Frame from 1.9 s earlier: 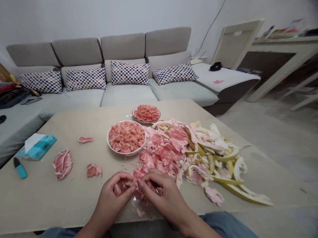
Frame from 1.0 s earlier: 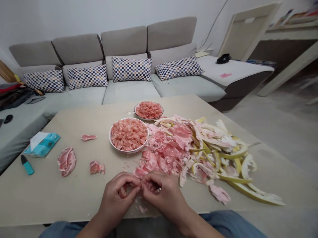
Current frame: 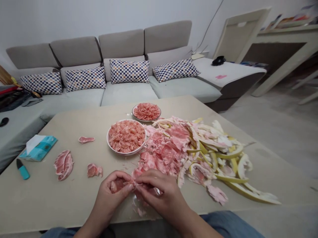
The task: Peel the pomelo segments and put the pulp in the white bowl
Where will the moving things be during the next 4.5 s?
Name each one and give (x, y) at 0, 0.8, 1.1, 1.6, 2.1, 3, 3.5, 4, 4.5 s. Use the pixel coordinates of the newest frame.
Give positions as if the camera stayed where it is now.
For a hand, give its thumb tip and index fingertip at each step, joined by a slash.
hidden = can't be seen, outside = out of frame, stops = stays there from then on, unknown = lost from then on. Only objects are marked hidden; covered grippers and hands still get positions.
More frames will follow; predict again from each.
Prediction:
pink pomelo segment: (123, 185) (125, 186) (124, 187) (126, 186) (130, 186) (132, 189) (132, 189) (131, 190) (126, 184)
left hand: (133, 185)/(130, 182) (135, 187)/(133, 184) (136, 188)/(133, 184) (136, 188)/(134, 184) (129, 177)/(130, 182) (133, 181)/(132, 189) (134, 183)/(134, 189) (136, 188)/(137, 182) (127, 177)/(128, 174)
right hand: (139, 185)/(134, 182) (144, 183)/(136, 184) (140, 187)/(136, 190) (146, 184)/(140, 187) (144, 180)/(139, 179) (139, 187)/(136, 188) (142, 189)/(139, 193) (140, 188)/(139, 192) (149, 180)/(140, 177)

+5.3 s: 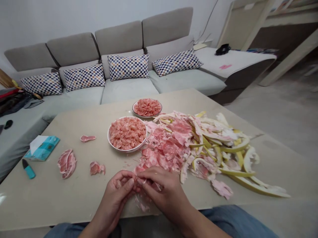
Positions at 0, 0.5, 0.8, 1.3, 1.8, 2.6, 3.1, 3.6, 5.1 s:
pink pomelo segment: (133, 183) (134, 186) (133, 186) (132, 183) (124, 176) (127, 173) (131, 182) (116, 167) (133, 174)
left hand: (135, 179)/(135, 178) (140, 183)/(139, 182) (138, 183)/(139, 183) (133, 178)/(134, 179) (127, 166)/(128, 165) (135, 166)/(139, 168) (141, 179)/(143, 183) (128, 163)/(129, 164) (131, 173)/(133, 161)
right hand: (142, 179)/(136, 177) (145, 184)/(141, 188) (143, 185)/(141, 190) (139, 176)/(139, 179) (142, 170)/(142, 175) (143, 169)/(143, 174) (140, 179)/(140, 182) (151, 163)/(143, 161) (142, 175)/(136, 170)

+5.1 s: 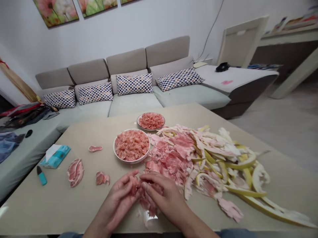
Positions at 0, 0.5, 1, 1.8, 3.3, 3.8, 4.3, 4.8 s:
pink pomelo segment: (135, 183) (135, 188) (135, 190) (135, 190) (123, 179) (133, 186) stops
left hand: (133, 182)/(136, 171) (136, 188)/(136, 183) (135, 190)/(135, 188) (135, 189)/(136, 188) (123, 180)/(124, 170) (135, 191)/(132, 185) (134, 192)/(132, 183) (132, 187)/(131, 184)
right hand: (143, 184)/(139, 180) (135, 194)/(136, 186) (137, 191)/(135, 189) (139, 187)/(137, 190) (129, 146)/(129, 149) (134, 185)/(135, 186) (133, 188)/(136, 187) (137, 179)/(138, 184)

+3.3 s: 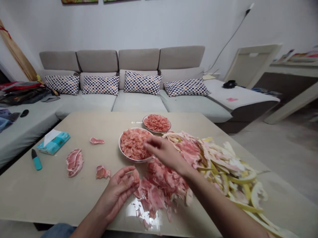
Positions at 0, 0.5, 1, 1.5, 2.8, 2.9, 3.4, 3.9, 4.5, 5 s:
pink pomelo segment: (133, 177) (145, 186) (144, 187) (146, 186) (131, 174) (135, 180) (145, 187) (143, 184) (141, 183) (130, 171)
left hand: (135, 178)/(134, 168) (147, 192)/(142, 184) (146, 192)/(142, 182) (145, 187)/(142, 183) (131, 175)/(128, 167) (137, 184)/(133, 175) (144, 191)/(141, 184) (143, 188)/(140, 180) (139, 182)/(137, 175) (129, 174)/(128, 167)
right hand: (145, 144)/(142, 148) (148, 185)/(146, 186) (148, 188)/(146, 187) (153, 180)/(150, 184) (138, 156)/(135, 154) (140, 180)/(139, 172) (150, 186)/(148, 188) (144, 188)/(144, 184) (150, 181)/(146, 183) (144, 137)/(140, 135)

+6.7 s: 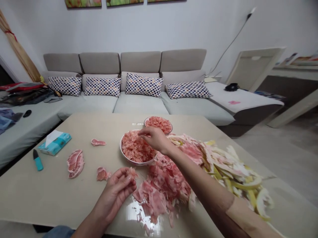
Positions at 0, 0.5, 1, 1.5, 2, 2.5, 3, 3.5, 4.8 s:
pink pomelo segment: (132, 173) (135, 179) (144, 191) (143, 194) (137, 186) (132, 177) (139, 190) (142, 192) (138, 184)
left hand: (132, 176)/(131, 171) (136, 183)/(136, 177) (148, 195)/(145, 187) (146, 194)/(140, 192) (138, 185)/(138, 182) (134, 177)/(134, 175) (141, 190)/(138, 183) (148, 194)/(147, 191) (137, 182)/(138, 175)
right hand: (143, 135)/(139, 136) (144, 178)/(140, 168) (148, 188)/(148, 191) (148, 188)/(146, 196) (153, 178)/(149, 176) (140, 134)/(136, 134) (145, 194)/(142, 188) (152, 195)/(147, 193) (159, 190)/(155, 194)

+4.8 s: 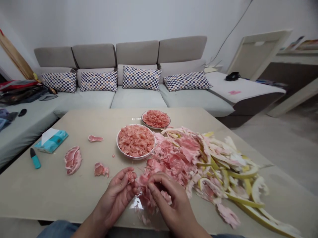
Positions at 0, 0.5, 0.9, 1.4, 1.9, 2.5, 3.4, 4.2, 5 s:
pink pomelo segment: (132, 178) (89, 153) (91, 153) (93, 155) (117, 172) (131, 181) (134, 180) (133, 177) (133, 180)
small bit of pomelo pulp: (113, 156) (113, 156) (108, 156) (115, 134) hidden hidden hidden hidden hidden
left hand: (131, 176)/(133, 169) (85, 153)/(85, 146) (87, 153)/(89, 146) (91, 152)/(92, 147) (118, 171)/(121, 169) (131, 175)/(131, 176) (136, 184)/(134, 178) (133, 178)/(131, 175) (135, 183)/(134, 177)
right hand: (152, 183)/(148, 188) (137, 178)/(126, 170) (104, 161)/(105, 156) (111, 137)/(112, 133) (120, 183)/(122, 169) (138, 181)/(132, 178) (137, 180)/(135, 180) (136, 173)/(133, 174) (135, 176)/(135, 176)

